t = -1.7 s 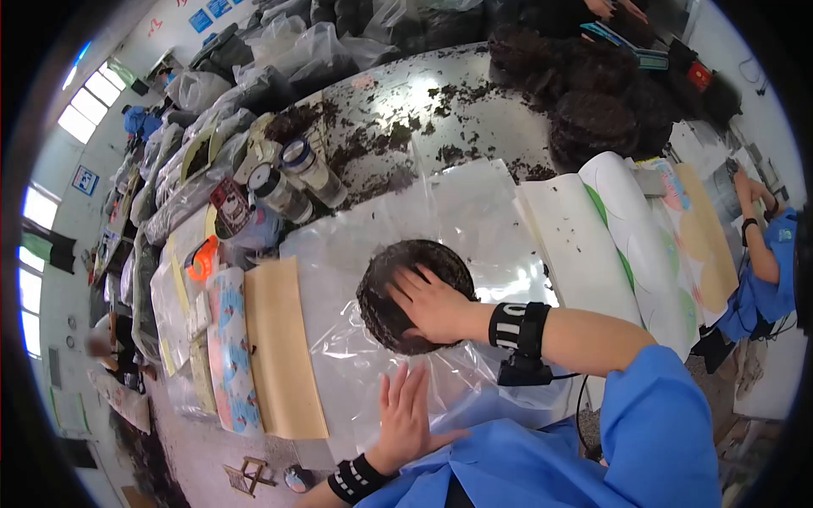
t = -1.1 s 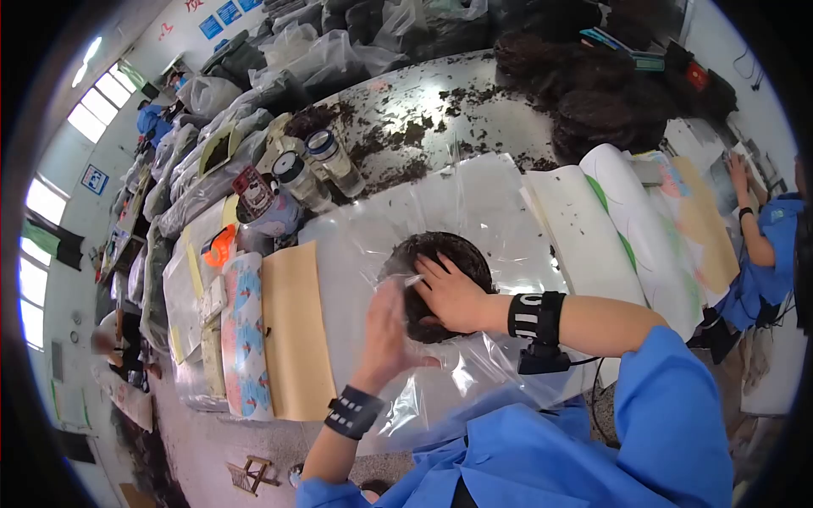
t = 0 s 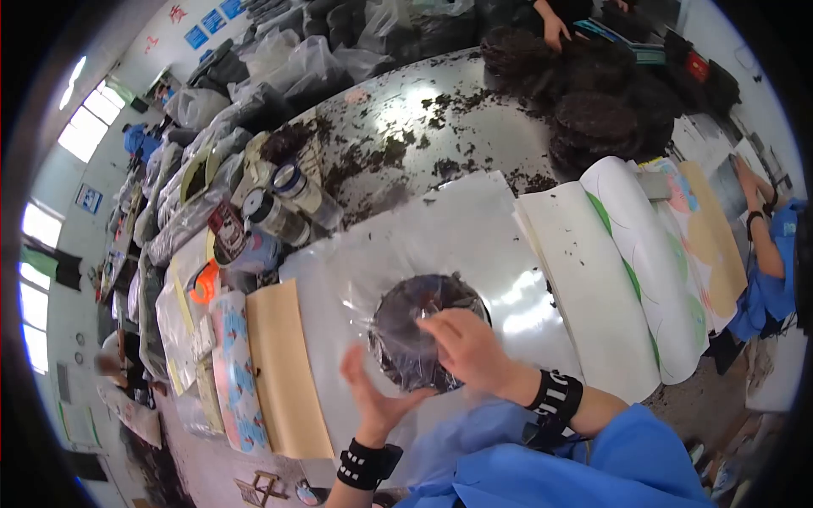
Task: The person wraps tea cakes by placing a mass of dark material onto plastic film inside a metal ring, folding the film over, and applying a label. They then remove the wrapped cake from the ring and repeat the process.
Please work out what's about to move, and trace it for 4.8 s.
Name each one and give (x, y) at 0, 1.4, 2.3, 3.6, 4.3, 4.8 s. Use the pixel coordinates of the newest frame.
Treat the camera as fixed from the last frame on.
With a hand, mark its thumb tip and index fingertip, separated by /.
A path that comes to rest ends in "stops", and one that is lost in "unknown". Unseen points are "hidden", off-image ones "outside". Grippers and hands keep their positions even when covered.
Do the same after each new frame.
dark round cake: (428, 331) (431, 330) (444, 335) (442, 335) (428, 331) (436, 335)
clear plastic film sheet: (422, 325) (430, 326) (444, 335) (442, 335) (428, 331) (436, 335)
round green label: hidden hidden (698, 329) (746, 309) (431, 334) (419, 342)
left hand: (427, 383)/(375, 341) (453, 357)/(433, 304) (476, 351)/(443, 301) (468, 353)/(442, 304) (465, 360)/(453, 312) (394, 347)/(382, 326)
right hand: (439, 345)/(427, 313) (448, 343)/(447, 329) (646, 280)/(655, 301) (772, 305)/(768, 301) (466, 291)/(436, 274) (423, 349)/(419, 304)

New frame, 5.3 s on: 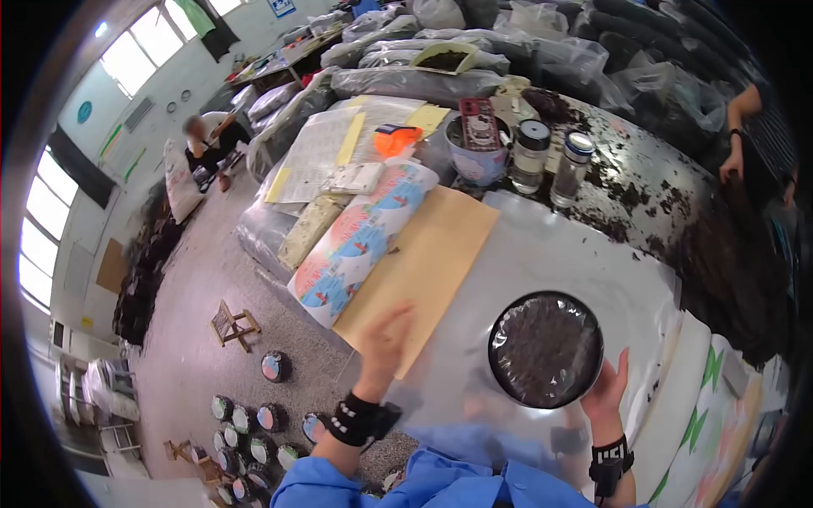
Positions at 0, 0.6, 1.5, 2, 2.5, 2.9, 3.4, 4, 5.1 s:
metal ring mold: (546, 349) (542, 361) (541, 361) (541, 361) (541, 361) (541, 361) (541, 361) (595, 386) (545, 403)
round pink and blue label: (323, 287) (323, 287) (323, 287) (326, 289) (270, 266) (531, 362) (550, 354) (531, 350) hidden
left hand: (411, 319)/(410, 303) (290, 292)/(291, 291) (292, 274)/(283, 274) (331, 295)/(324, 288) (265, 284)/(262, 274) (502, 392)/(532, 387) (499, 364)/(498, 346) (570, 406)/(579, 378) (430, 427)/(429, 417)
right hand: (622, 349)/(587, 339) (611, 359)/(594, 348) (614, 381)/(604, 375) (605, 392)/(597, 385) (612, 397)/(606, 389) (598, 401)/(593, 393) (527, 373)/(540, 334) (528, 386)/(544, 346) (545, 459)/(564, 453)

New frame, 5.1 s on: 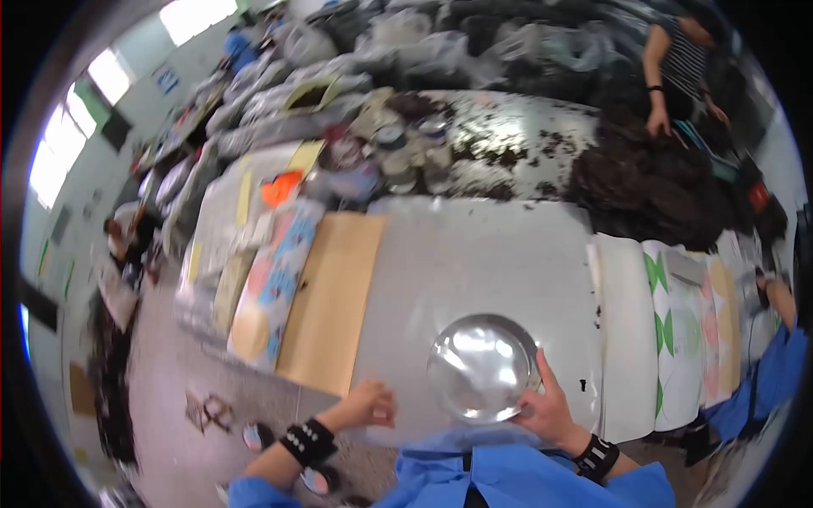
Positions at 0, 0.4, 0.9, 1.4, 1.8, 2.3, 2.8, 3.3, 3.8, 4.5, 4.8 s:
metal ring mold: (484, 368) (473, 426) (489, 302) stops
clear plastic film sheet: (476, 311) (491, 315) (485, 319) (492, 303) (485, 305) stops
stack of dark discs: (607, 180) (607, 180) (607, 180) (607, 180) (570, 158) (492, 137) stops
dark flat disc: hidden hidden hidden (671, 193) (671, 193) (666, 194) (623, 148) (503, 295) (487, 308) (494, 305) (488, 319)
left hand: (390, 430)/(384, 420) (390, 423)/(391, 416) (415, 417)/(415, 414) (508, 318)/(492, 274) (511, 320)/(496, 275) (508, 320)/(497, 279) (490, 305)/(481, 264) (476, 335)/(464, 266) (467, 337)/(473, 275) (496, 336)/(511, 286) (507, 327)/(513, 291)
right hand: (509, 419)/(525, 406) (517, 460)/(526, 445) (504, 377)/(514, 346) (638, 327)/(644, 306) (565, 173)/(579, 157) (655, 219)/(663, 199) (630, 183)/(631, 163) (526, 313)/(543, 254) (508, 308)/(503, 274) (543, 409)/(531, 390) (391, 257)/(388, 224)

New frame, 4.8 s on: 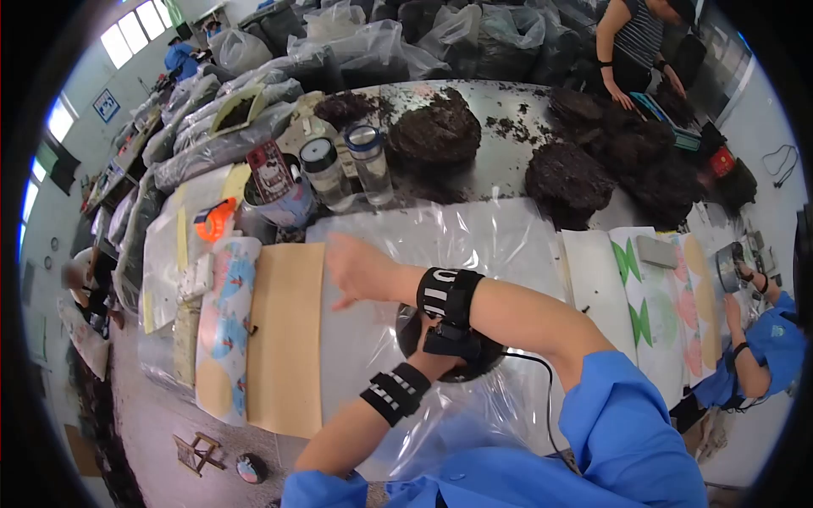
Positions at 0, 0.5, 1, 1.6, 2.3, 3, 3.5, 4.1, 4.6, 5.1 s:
dark flat disc: (451, 340) (447, 340) (443, 338) (443, 338) (443, 338) (443, 338) hidden hidden hidden (453, 320)
dark ragged disc: (568, 178) (568, 178) (568, 178) (556, 176) (563, 181) (506, 248) (446, 323) (447, 339) (529, 230) (553, 248)
small dark clump: hidden hidden hidden (496, 189) (501, 184) (385, 289) (376, 298) (347, 301) (409, 318) hidden
left hand: (473, 346)/(475, 309) (464, 357)/(470, 310) (449, 303)/(452, 261) (454, 298)/(454, 262) (497, 197)/(490, 171) (399, 300)/(396, 270) (375, 329)/(375, 310) (348, 327)/(339, 316) (416, 347)/(390, 326) (482, 359)/(481, 319)
right hand: (333, 301)/(325, 264) (320, 294)/(331, 257) (567, 221)/(579, 208) (567, 182)/(574, 188) (591, 189)/(579, 187) (562, 240)/(542, 224) (480, 313)/(494, 275) (492, 307)/(499, 276) (579, 214)/(550, 187) (606, 224)/(558, 218)

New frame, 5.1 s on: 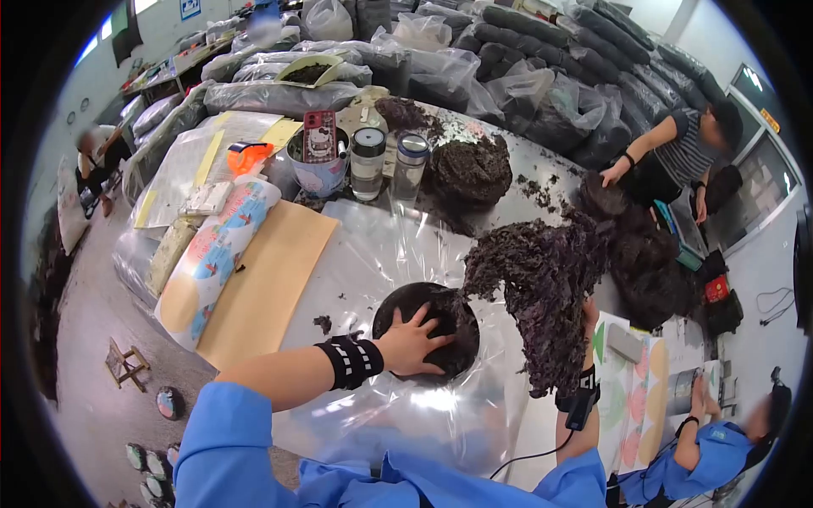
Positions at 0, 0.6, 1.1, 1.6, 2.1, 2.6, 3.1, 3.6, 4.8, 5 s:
dark ragged disc: (540, 292) (533, 311) (508, 306) (436, 325) (430, 330) (425, 329) (435, 330) (435, 334) (425, 347) (429, 344)
left hand: (440, 374)/(451, 339) (397, 362)/(415, 353) (345, 362)/(345, 347) (355, 289)/(371, 278) (382, 316)/(365, 287) (357, 339)/(359, 315) (398, 313)/(407, 287) (423, 322)/(433, 279) (373, 422)/(373, 381) (406, 421)/(408, 395)
right hand: (589, 290)/(551, 273) (581, 318)/(550, 304) (559, 311)/(529, 299) (474, 320)/(473, 305) (466, 313)/(481, 299) (466, 315)/(479, 311) (407, 365)/(415, 308) (396, 365)/(398, 321) (394, 371)/(404, 325) (392, 374)/(402, 326)

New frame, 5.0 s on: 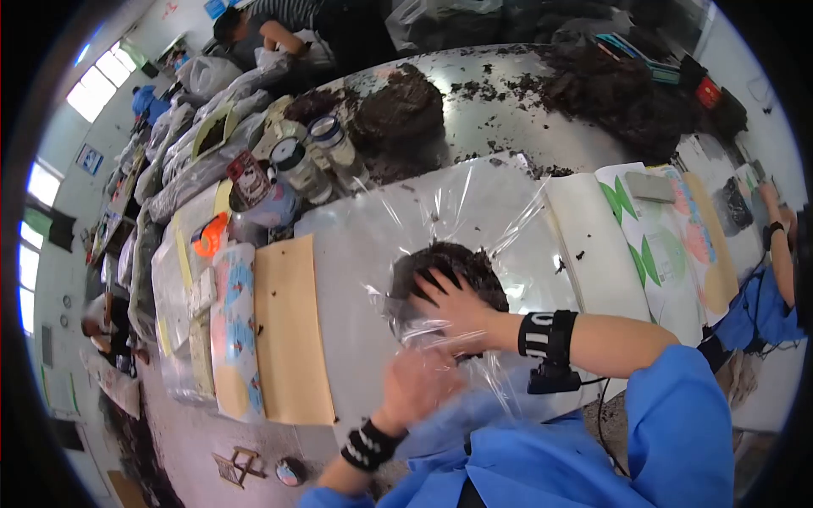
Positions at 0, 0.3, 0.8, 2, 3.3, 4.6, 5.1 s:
metal ring mold: hidden hidden hidden hidden (441, 278) (446, 303) (446, 303)
clear plastic film sheet: (445, 295) (445, 303) (450, 294) (459, 287) (434, 276) (445, 301) (448, 303)
dark ragged disc: (447, 296) (445, 303) (447, 293) (445, 297) (438, 273) (444, 299) (453, 298)
left hand: (460, 385)/(445, 361) (444, 459)/(440, 446) (467, 362)/(429, 299) (448, 337)/(439, 313) (446, 324)/(431, 297) (471, 318)/(455, 271) (469, 323)/(450, 272)
right hand: (429, 345)/(413, 295) (429, 343)/(413, 295) (436, 337)/(414, 289) (521, 330)/(534, 282) (442, 325)/(433, 287) (477, 288)/(475, 278) (645, 270)/(650, 266)

